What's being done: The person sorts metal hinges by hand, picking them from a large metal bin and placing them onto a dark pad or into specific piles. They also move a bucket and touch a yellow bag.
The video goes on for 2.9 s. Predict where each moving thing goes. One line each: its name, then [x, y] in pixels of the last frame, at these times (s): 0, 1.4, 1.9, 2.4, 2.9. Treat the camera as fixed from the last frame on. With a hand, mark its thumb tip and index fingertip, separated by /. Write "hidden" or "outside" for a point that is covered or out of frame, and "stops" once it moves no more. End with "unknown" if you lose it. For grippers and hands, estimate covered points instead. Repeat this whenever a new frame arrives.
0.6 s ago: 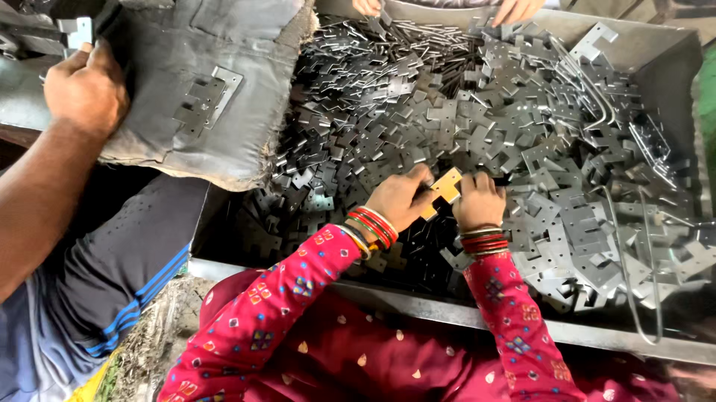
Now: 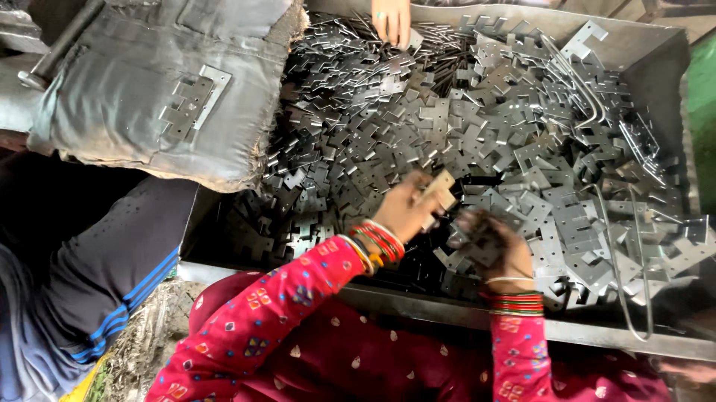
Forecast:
assembled steel hinge: [439, 195] [161, 102] stops
notched steel hinge leaf: [479, 242] [522, 245] [475, 221] [428, 208] [421, 193]
left hand: [439, 195]/[437, 184] [405, 252]/[406, 247] [428, 242]/[426, 224] [433, 208]/[427, 189] [425, 188]/[418, 178]
right hand: [501, 218]/[483, 213] [565, 227]/[558, 223] [463, 214]/[472, 210] [465, 224]/[454, 210] [456, 228]/[459, 220]

